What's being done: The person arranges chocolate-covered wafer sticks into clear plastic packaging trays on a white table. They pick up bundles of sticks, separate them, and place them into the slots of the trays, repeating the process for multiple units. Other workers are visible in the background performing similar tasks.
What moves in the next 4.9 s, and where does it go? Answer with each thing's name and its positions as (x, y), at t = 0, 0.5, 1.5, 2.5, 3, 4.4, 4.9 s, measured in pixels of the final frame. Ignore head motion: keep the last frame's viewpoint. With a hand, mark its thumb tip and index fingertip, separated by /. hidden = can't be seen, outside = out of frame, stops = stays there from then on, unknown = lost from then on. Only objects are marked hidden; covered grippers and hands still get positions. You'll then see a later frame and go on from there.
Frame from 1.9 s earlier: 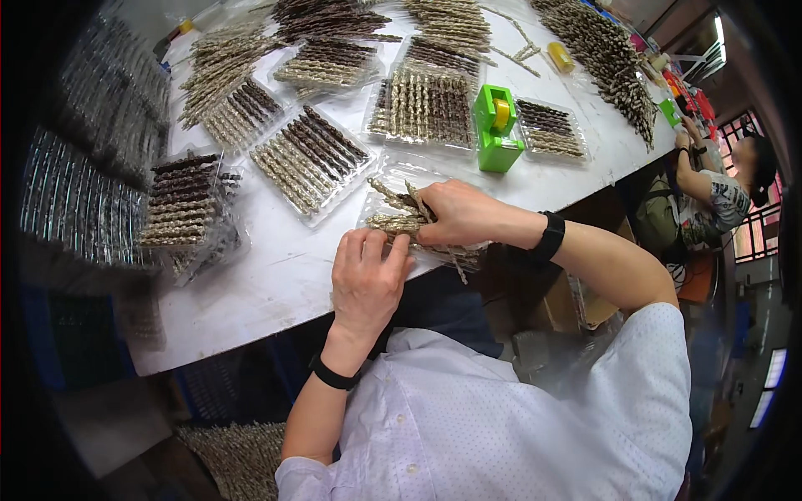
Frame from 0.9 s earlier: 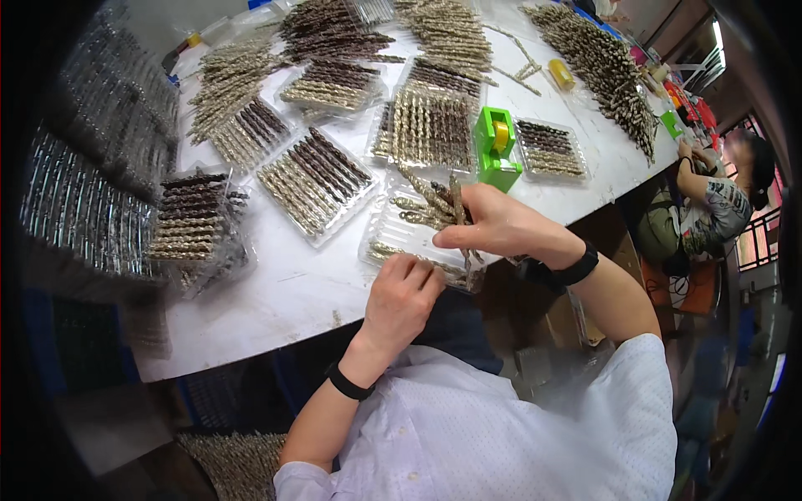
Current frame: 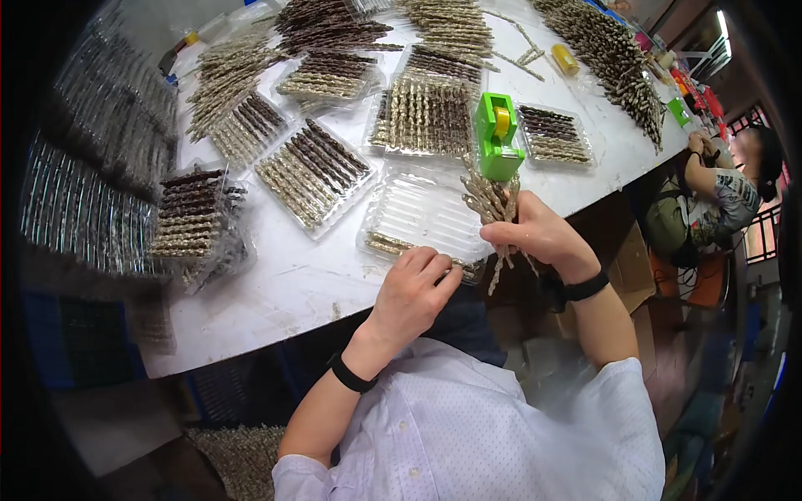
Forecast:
bundle of light wafer sticks: (496, 213) (493, 207) (473, 203) (419, 224) (432, 206) (446, 178) (432, 198)
light twisted wafer stick: hidden (487, 252) (436, 215) (410, 245) (411, 240) hidden hidden
dark twisted wafer stick: hidden hidden hidden (433, 218) (449, 202) (461, 174) (446, 194)
left hand: (447, 283)/(456, 270) (461, 288)/(459, 269) (462, 269)/(464, 272) (434, 278)/(429, 254) (445, 280)/(438, 246) stops
right hand: (479, 233)/(479, 226) (471, 227)/(468, 214) (455, 220)/(449, 210) (434, 236)/(434, 224) (441, 224)/(448, 209) (431, 196)/(439, 190) (433, 211)/(438, 204)

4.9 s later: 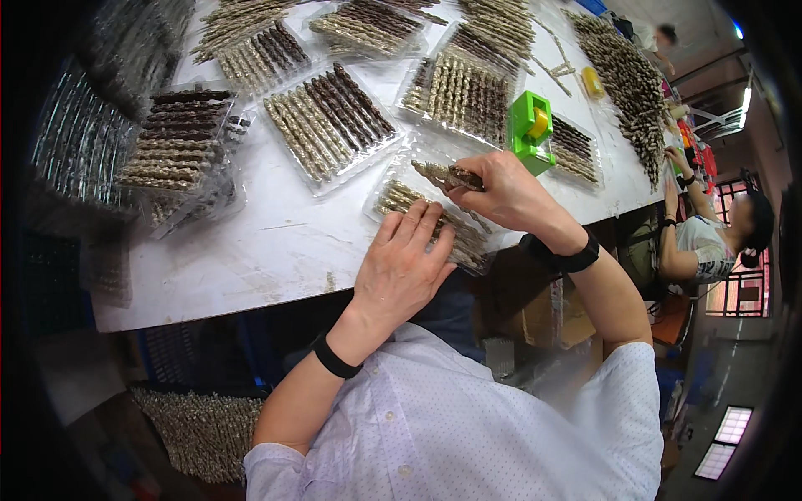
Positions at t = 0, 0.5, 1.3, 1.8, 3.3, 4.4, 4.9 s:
bundle of light wafer sticks: (456, 179) (452, 183) (452, 185) (435, 204) (454, 215) (439, 203) (446, 212)
dark twisted wafer stick: (471, 179) (460, 184) (455, 186) (440, 208) hidden hidden (496, 187)
left hand: (449, 265)/(449, 228) (450, 267)/(451, 231) (435, 263)/(441, 245) (435, 263)/(442, 246) (409, 201)/(429, 202) (431, 257)/(440, 238) (434, 256)/(439, 225)
right hand: (455, 193)/(460, 187) (446, 194)/(455, 181) (437, 209)/(448, 195) (431, 223)/(429, 212) (464, 226)/(460, 207) (432, 217)/(442, 206) (467, 157)/(472, 174)

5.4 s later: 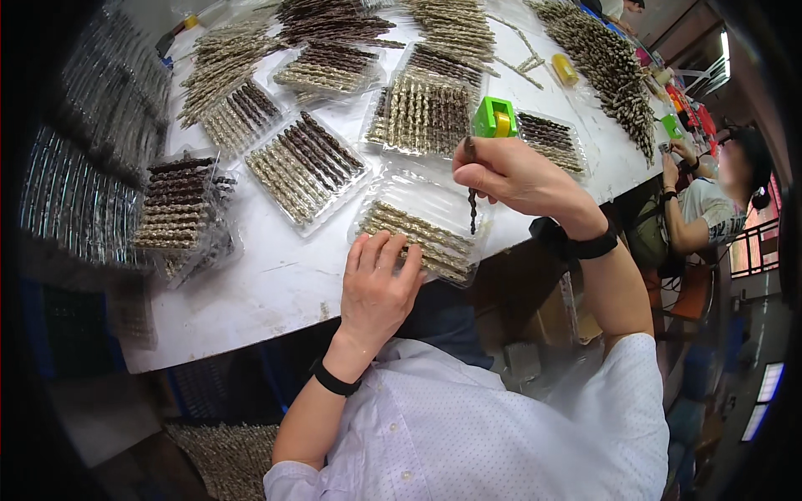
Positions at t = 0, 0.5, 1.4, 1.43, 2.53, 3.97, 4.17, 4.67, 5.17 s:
clear plastic slotted tray: (422, 225) (422, 229) (424, 231) (425, 230) (436, 236) (428, 229) (427, 230) stops
dark twisted wafer stick: (472, 185) (421, 203) (426, 221) (426, 221) (426, 221) (426, 221) (426, 221) (426, 221) hidden
bundle of dark wafer sticks: hidden hidden hidden hidden (358, 32) (405, 6) (455, 112) (439, 173) (415, 192)
left hand: (416, 275)/(417, 250) (423, 275)/(421, 249) (430, 287)/(421, 254) (429, 291)/(420, 255) (430, 292)/(434, 254) (428, 291)/(432, 249) (430, 293)/(444, 243) (431, 286)/(439, 241) (433, 275)/(441, 238)
right hand: (454, 174)/(463, 174) (428, 210)/(433, 200) (460, 159)/(463, 153) (469, 132)/(471, 127) (375, 35)/(368, 32) (396, 23)/(402, 21) (450, 140)/(455, 136) (440, 196)/(440, 180) (424, 206)/(427, 193)

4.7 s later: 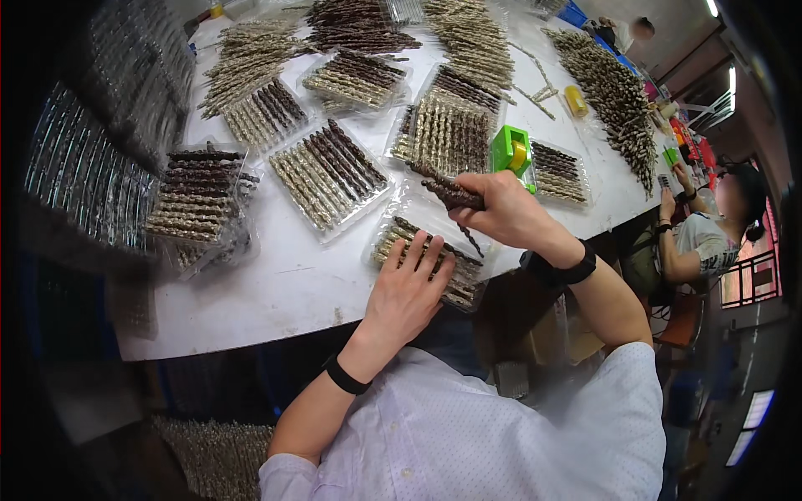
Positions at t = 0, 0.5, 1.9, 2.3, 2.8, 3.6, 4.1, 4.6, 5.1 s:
bundle of dark wafer sticks: (456, 194) (429, 209) (469, 197) (473, 188) (455, 204) (468, 200) (464, 198) (493, 223) (492, 218)
right hand: (456, 215)/(456, 200) (437, 223)/(440, 212) (456, 214)/(466, 207) (464, 206)/(481, 196) (453, 218)/(471, 206) (461, 214)/(467, 197) (445, 199)/(454, 193) (491, 229)/(498, 225) (473, 223)/(480, 219)

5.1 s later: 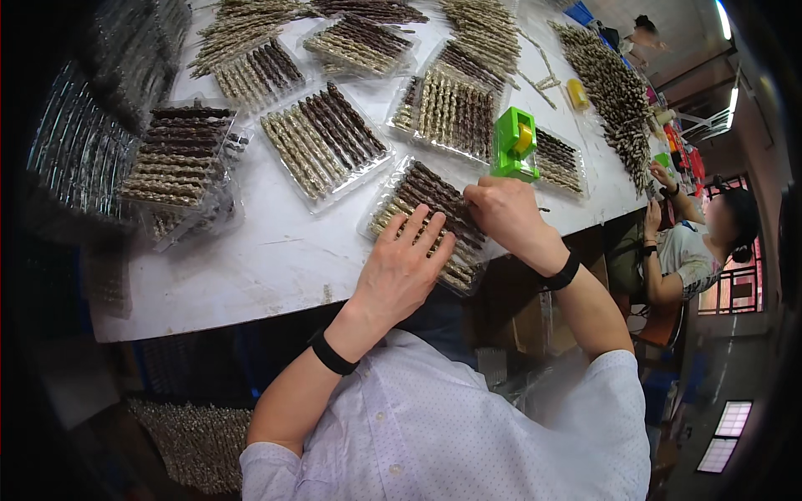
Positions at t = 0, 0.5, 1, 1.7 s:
bundle of dark wafer sticks: (491, 200) (497, 178) (495, 170) (454, 189)
right hand: (471, 203)/(478, 200) (470, 156)/(473, 169) (470, 154)/(478, 169) (462, 193)/(457, 184)

